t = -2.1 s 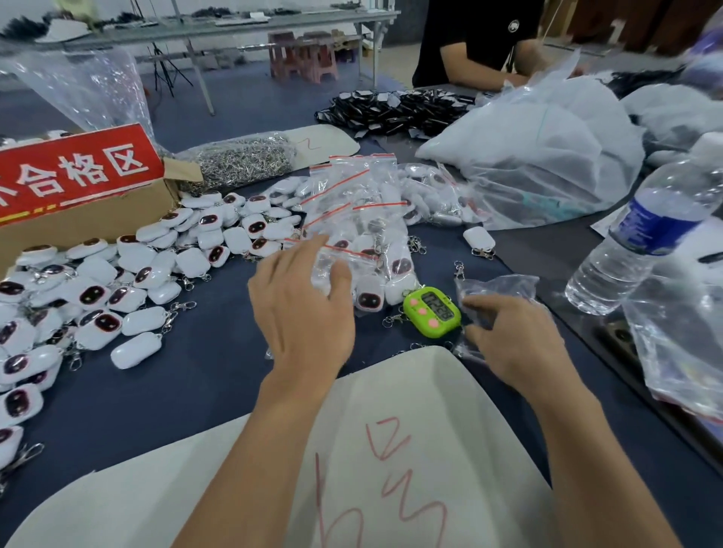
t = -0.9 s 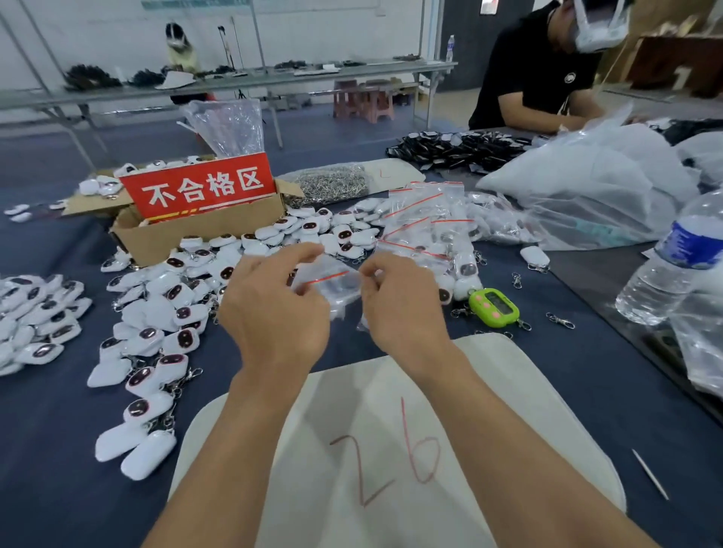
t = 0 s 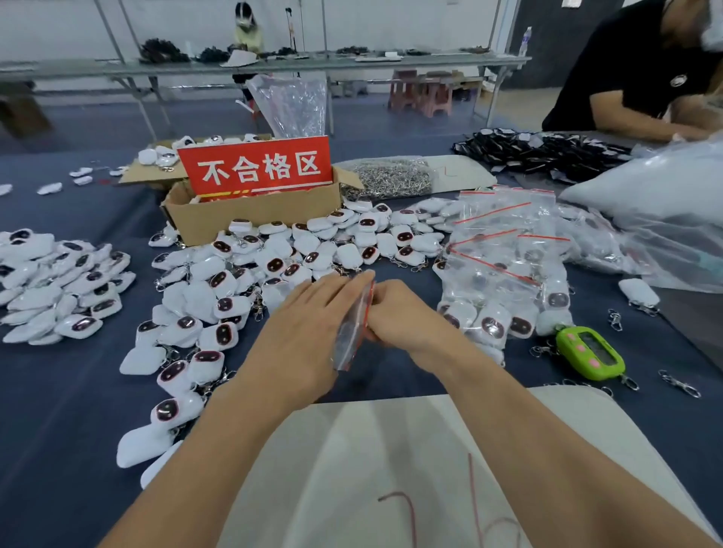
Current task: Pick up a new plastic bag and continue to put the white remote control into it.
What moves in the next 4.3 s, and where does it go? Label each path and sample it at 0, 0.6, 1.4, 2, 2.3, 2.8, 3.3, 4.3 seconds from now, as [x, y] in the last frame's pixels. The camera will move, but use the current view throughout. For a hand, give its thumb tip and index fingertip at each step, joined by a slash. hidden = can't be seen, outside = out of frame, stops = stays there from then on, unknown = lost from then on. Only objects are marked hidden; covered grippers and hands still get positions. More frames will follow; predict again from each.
clear zip bag with red seal: [352, 325] [313, 302] [259, 314] [277, 309] [256, 319] stops
white keychain remote: hidden hidden hidden [363, 294] [387, 296] [392, 325] [390, 335] [386, 327]
left hand: [339, 360]/[366, 269] [313, 351]/[339, 263] [286, 323]/[277, 267] [331, 338]/[281, 245] [378, 306]/[375, 272] [379, 322]/[401, 301] [386, 328]/[398, 314] [384, 319]/[389, 309]
right hand: [358, 315]/[353, 330] [327, 316]/[309, 306] [340, 248]/[372, 212] [355, 302]/[350, 288] [382, 297]/[368, 296] [395, 328]/[385, 320] [393, 332]/[391, 336] [391, 334]/[381, 319]

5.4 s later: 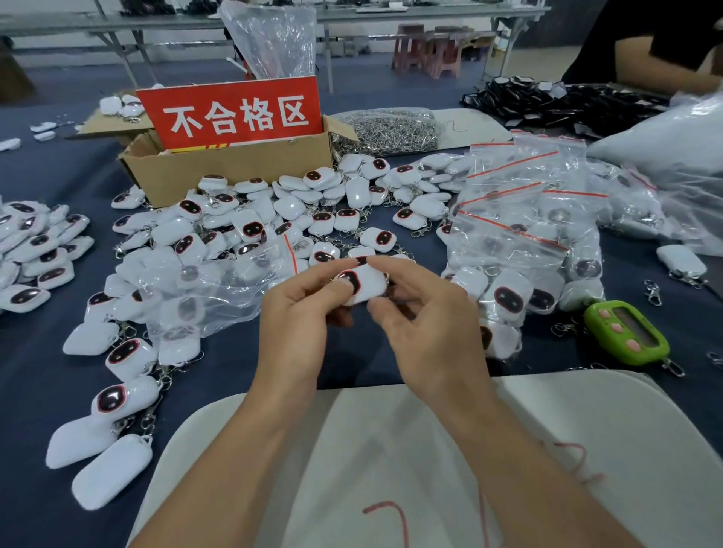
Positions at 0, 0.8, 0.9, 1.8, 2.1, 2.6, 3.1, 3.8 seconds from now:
clear zip bag with red seal: [224, 290] [224, 290] [224, 290] [255, 254] [298, 261] [308, 259] [291, 259] [306, 279]
white keychain remote: [360, 284] [371, 298] [367, 297] [364, 292] [367, 294] hidden hidden hidden
left hand: [348, 280]/[359, 261] [387, 287]/[387, 282] [374, 274]/[375, 288] [284, 280]/[294, 276] [334, 282]/[328, 315] [354, 291]/[366, 261] [241, 245]/[264, 235] [346, 277]/[345, 326]
right hand: [378, 300]/[368, 258] [375, 290]/[373, 325] [377, 285]/[358, 319] [374, 281]/[379, 300] [372, 283]/[378, 293] [361, 316]/[342, 308] [373, 304]/[365, 255] [372, 300]/[369, 322]

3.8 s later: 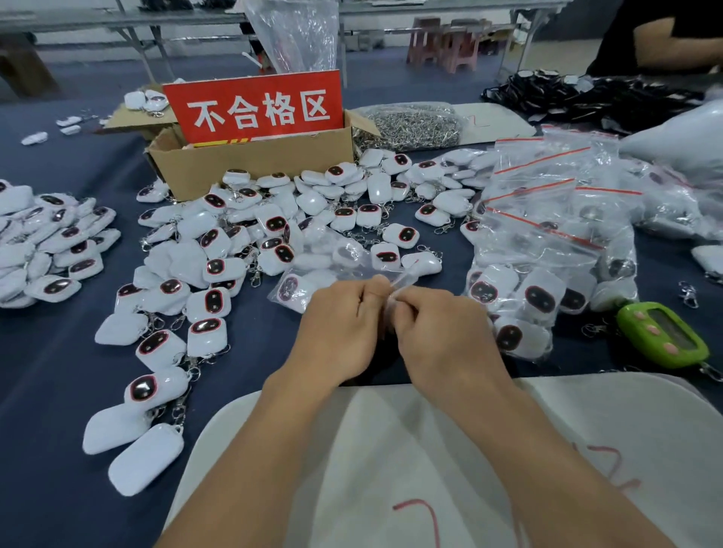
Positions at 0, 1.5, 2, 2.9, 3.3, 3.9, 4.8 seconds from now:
clear zip bag with red seal: [333, 273] [313, 279] [313, 279] [313, 279] [313, 279] [313, 279] [325, 278]
white keychain remote: hidden [401, 290] [392, 293] [402, 291] [401, 293] [395, 286] [425, 256]
left hand: [374, 273]/[372, 322] [401, 302]/[404, 287] [389, 286]/[395, 294] [395, 296]/[403, 293] [381, 302]/[404, 282] [411, 278]/[422, 278] [384, 275]/[384, 271]
right hand: [401, 296]/[396, 318] [404, 290]/[399, 283] [400, 290]/[387, 279] [410, 293]/[413, 278] [406, 292]/[414, 286] [420, 273]/[409, 276] [430, 272]/[430, 280]

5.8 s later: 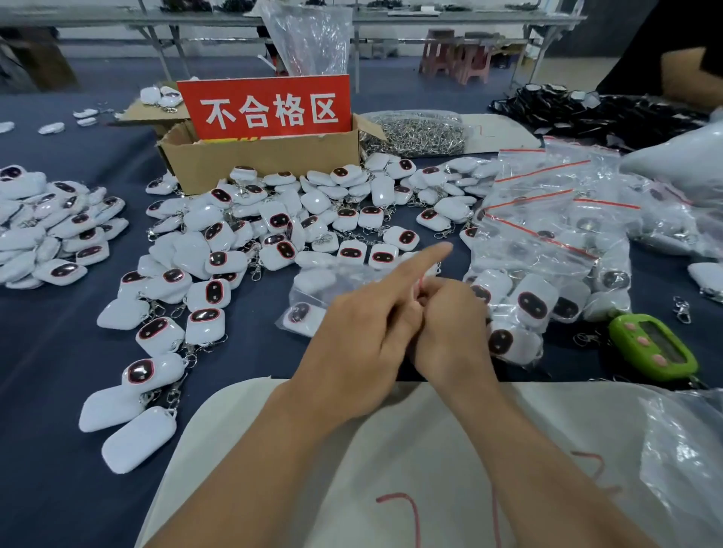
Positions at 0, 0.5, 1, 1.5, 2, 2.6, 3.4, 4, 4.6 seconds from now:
clear zip bag with red seal: [345, 288] [281, 231] [318, 288] [306, 287] stops
white keychain remote: [418, 262] [423, 261] [418, 271] [411, 283] [398, 292] [398, 286] [396, 275] [409, 266] [389, 273]
left hand: [412, 297]/[444, 239] [251, 188]/[231, 118] [396, 285]/[405, 264] [398, 282]/[412, 259] [397, 279]/[414, 266] [396, 277]/[408, 264] [390, 287]/[395, 241] [392, 275]/[386, 274] [383, 278]/[376, 302]
right hand: [405, 291]/[402, 315] [375, 296]/[397, 249] [402, 307]/[387, 296] [415, 285]/[411, 272] [403, 292]/[390, 286] [403, 303]/[388, 281] [414, 273]/[409, 261] [418, 261]/[419, 276] [407, 274]/[414, 290]

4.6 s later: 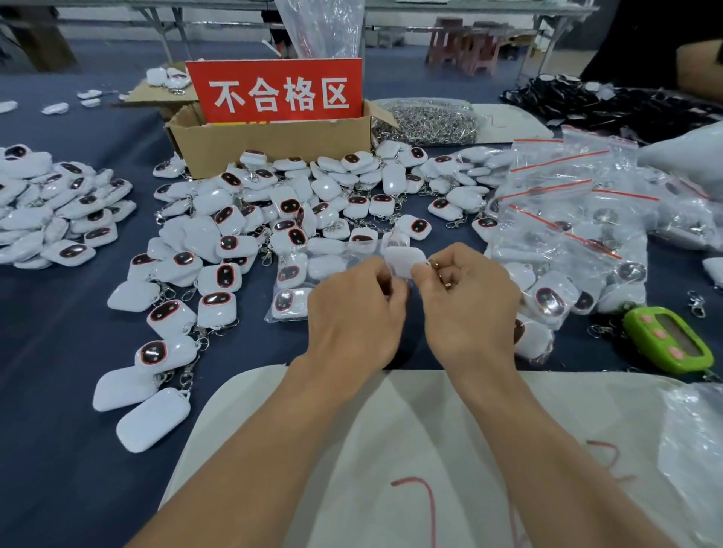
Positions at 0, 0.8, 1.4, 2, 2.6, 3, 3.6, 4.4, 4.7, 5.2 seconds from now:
clear zip bag with red seal: [322, 277] [349, 248] [321, 261] [303, 266] stops
white keychain remote: hidden hidden hidden [403, 315] [413, 294] [412, 292] [409, 291] [417, 276] [425, 276] [407, 271]
left hand: [396, 268]/[389, 291] [322, 233]/[329, 250] [374, 256]/[380, 280] [337, 261]/[339, 280] [404, 281]/[422, 273] [406, 279]/[414, 283] [411, 279]/[409, 284] [404, 276]/[411, 259] [415, 288]/[422, 249] [374, 236]/[375, 293]
right hand: [420, 264]/[427, 280] [390, 300]/[382, 224] [381, 304]/[378, 258] [403, 321]/[389, 311] [417, 293]/[399, 288] [413, 305]/[393, 289] [406, 313]/[394, 293] [425, 279]/[411, 262] [443, 265]/[440, 254] [418, 268]/[418, 276]

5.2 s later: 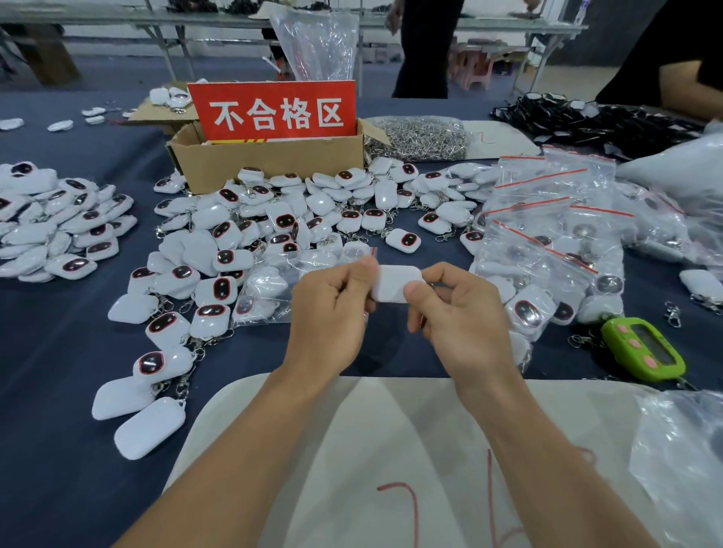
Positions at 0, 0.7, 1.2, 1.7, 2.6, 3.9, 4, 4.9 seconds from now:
clear zip bag with red seal: [294, 282] [304, 284] [309, 296] [306, 294] [296, 294] stops
white keychain remote: [403, 241] [403, 241] [399, 239] [395, 273] [410, 287] [400, 288] stops
left hand: [365, 251]/[367, 304] [364, 284]/[384, 230] [393, 319]/[403, 314] [395, 323]/[385, 314] [410, 290]/[421, 255] [393, 286]/[416, 263] [392, 281]/[411, 254] [391, 284]/[393, 276]
right hand: [407, 280]/[405, 288] [369, 265]/[367, 298] [402, 256]/[396, 222] [404, 280]/[401, 261] [417, 300]/[429, 263] [405, 308]/[402, 269] [401, 304]/[399, 268] [433, 294]/[418, 276]

